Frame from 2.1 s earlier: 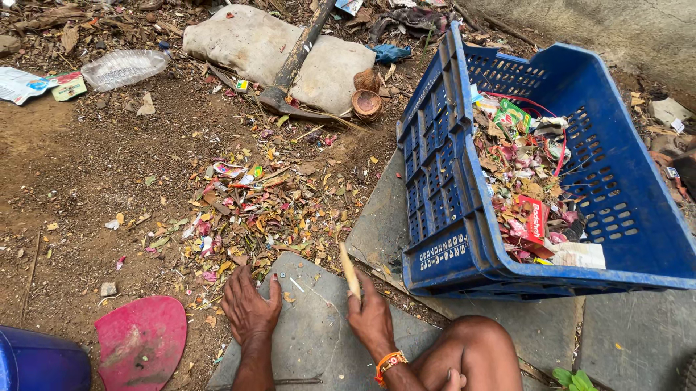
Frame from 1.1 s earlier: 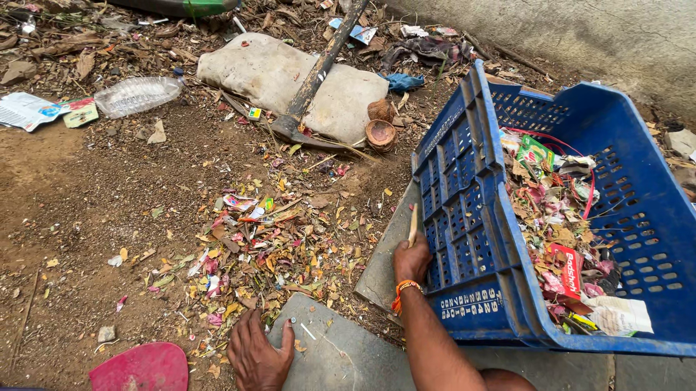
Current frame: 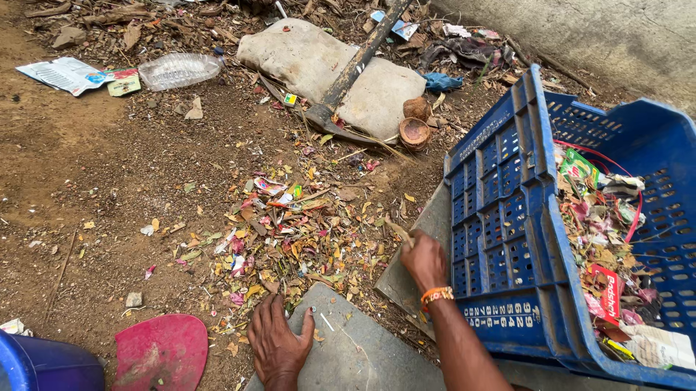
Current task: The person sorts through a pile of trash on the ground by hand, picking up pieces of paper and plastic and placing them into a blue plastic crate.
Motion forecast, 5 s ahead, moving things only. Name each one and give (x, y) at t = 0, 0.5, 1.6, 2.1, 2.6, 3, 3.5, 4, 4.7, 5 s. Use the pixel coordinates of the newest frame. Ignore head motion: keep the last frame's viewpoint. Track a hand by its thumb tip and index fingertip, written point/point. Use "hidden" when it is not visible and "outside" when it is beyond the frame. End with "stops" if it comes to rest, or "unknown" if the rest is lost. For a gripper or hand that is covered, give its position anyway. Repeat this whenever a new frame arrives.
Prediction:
flat pale wooden stick: (399, 232) (398, 228) (363, 275) (352, 267) (366, 204) (345, 208) (330, 180) (318, 230) (270, 191) (282, 223)
pile of dry leaves and wrapper scraps: (288, 234) (288, 234) (288, 234) (288, 234) (288, 234) (288, 234) (288, 227) (282, 236) (278, 241) (277, 241)
right hand: (413, 245)/(412, 236) (407, 243)/(407, 235) (368, 291)/(375, 273) (356, 295)/(362, 283) (375, 223)/(378, 213) (371, 225)/(370, 219) (352, 196)/(349, 188) (348, 234)/(344, 231) (301, 188)/(296, 190) (319, 217)/(317, 213)

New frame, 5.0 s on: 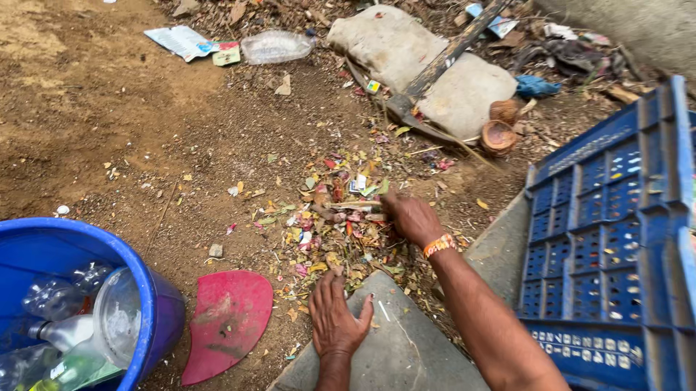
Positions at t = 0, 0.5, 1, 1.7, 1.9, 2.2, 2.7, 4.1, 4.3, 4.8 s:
flat pale wooden stick: (356, 205) (399, 289) (353, 329) (347, 378) stops
pink and white wrapper scrap: hidden (362, 211) (362, 211) (362, 211) (362, 211) (361, 210) (408, 218) hidden hidden hidden
left hand: (367, 297)/(339, 276) (320, 282)/(310, 273) (272, 283)/(287, 269) (287, 283)/(291, 278) (307, 282)/(304, 273) (315, 284)/(312, 272) (313, 283)/(307, 272) (286, 284)/(282, 271) (287, 281)/(284, 268) (287, 278)/(284, 266)
right hand: (390, 205)/(388, 201) (422, 314)/(420, 303) (362, 365)/(363, 353) (381, 360)/(382, 358) (376, 305)/(376, 296) (374, 242)/(369, 228) (408, 267)/(413, 232) (364, 303)/(361, 295) (343, 283)/(337, 268) (347, 272)/(340, 251)

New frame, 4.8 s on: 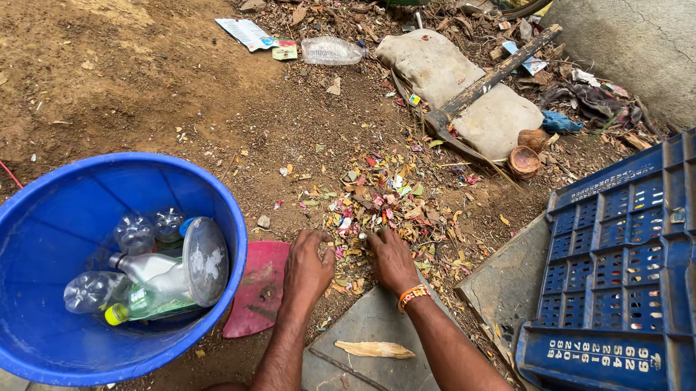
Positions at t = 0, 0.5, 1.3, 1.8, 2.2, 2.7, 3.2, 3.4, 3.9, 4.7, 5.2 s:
pinch of dry leaves and scraps: hidden hidden (368, 245) (365, 244) (375, 245) (586, 204) hidden hidden hidden hidden hidden
left hand: (329, 252)/(326, 241) (332, 255)/(330, 243) (334, 253)/(331, 243) (332, 255)/(330, 243) (333, 255)/(331, 244) (332, 255)/(328, 246) (332, 259)/(329, 248) (332, 256)/(329, 248) (334, 261)/(331, 249) stops
right hand: (376, 258)/(372, 238) (374, 252)/(375, 242) (362, 273)/(366, 247) (366, 269)/(362, 248) (382, 252)/(381, 237) (581, 211)/(590, 196) outside outside (422, 265)/(420, 257) (419, 227)/(410, 215) (406, 236)/(406, 230)

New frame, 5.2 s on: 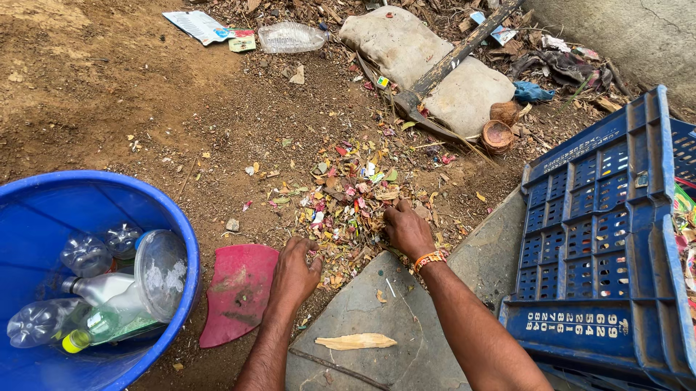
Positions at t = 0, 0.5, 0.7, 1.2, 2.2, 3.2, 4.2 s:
small bunch of dry leaves and twigs: (387, 198) (389, 196) (388, 198) (386, 202) (385, 217) (524, 177) hidden
right hand: (387, 226)/(387, 220) (395, 208)/(396, 205) (394, 207)/(389, 187) (397, 212)/(393, 209) (386, 225)/(390, 214) (521, 185)/(525, 164) outside

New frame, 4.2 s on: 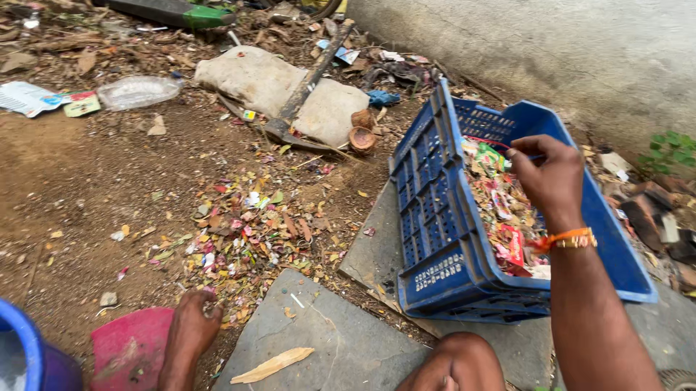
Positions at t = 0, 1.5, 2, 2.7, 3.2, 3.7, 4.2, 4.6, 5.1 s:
bunch of brown and pale leaf scraps: (290, 225) (290, 225) (277, 229) (302, 227) (389, 156) (549, 174) hidden hidden hidden
left hand: (218, 310)/(212, 298) (217, 307)/(212, 296) (217, 307)/(212, 297) (219, 310)/(213, 298) (219, 310)/(214, 298) (225, 307)/(219, 297) (225, 307)/(219, 298) (223, 313)/(222, 307) (286, 259)/(278, 252)
right hand: (512, 155)/(515, 148) (312, 218)/(309, 217) (271, 236)/(277, 220) (306, 231)/(301, 228) (398, 161)/(392, 153) (555, 184)/(553, 177) (551, 200)/(548, 195) (338, 287)/(335, 276) (308, 320)/(308, 313)

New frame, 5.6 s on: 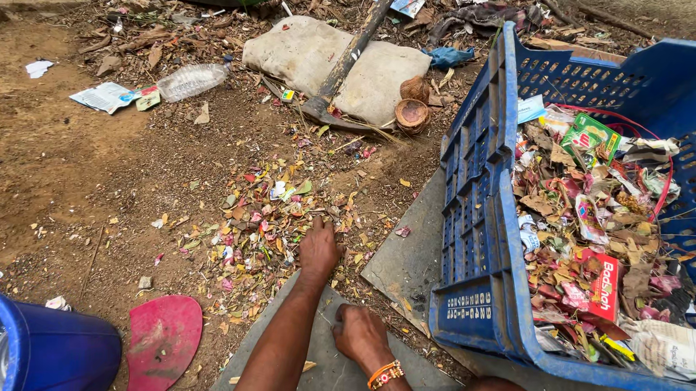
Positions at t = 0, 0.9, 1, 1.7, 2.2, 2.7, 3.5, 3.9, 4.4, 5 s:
flat pale wooden stick: (304, 366) (304, 366) (304, 366) (304, 366) (304, 366) (304, 366) (304, 366) (304, 366) (299, 378) (257, 320)
handful of dark twigs and leaf bits: (320, 215) (331, 217) (331, 219) (358, 195) hidden hidden hidden hidden hidden hidden
left hand: (342, 250)/(326, 227) (330, 243)/(337, 230) (327, 243)/(336, 228) (374, 206)/(362, 184) (679, 279)/(680, 237) (292, 286)/(285, 272) (175, 298)/(173, 287) (138, 302)/(140, 293) (144, 302)/(145, 291) (150, 304)/(151, 293)
right hand: (338, 327)/(340, 318) (343, 316)/(345, 308) (345, 313)/(347, 305) (343, 319)/(348, 311) (345, 321)/(349, 315) (349, 319)/(348, 310) (300, 345)/(300, 337) (229, 316)/(221, 303) (307, 382)/(312, 369) (267, 333)/(273, 327)

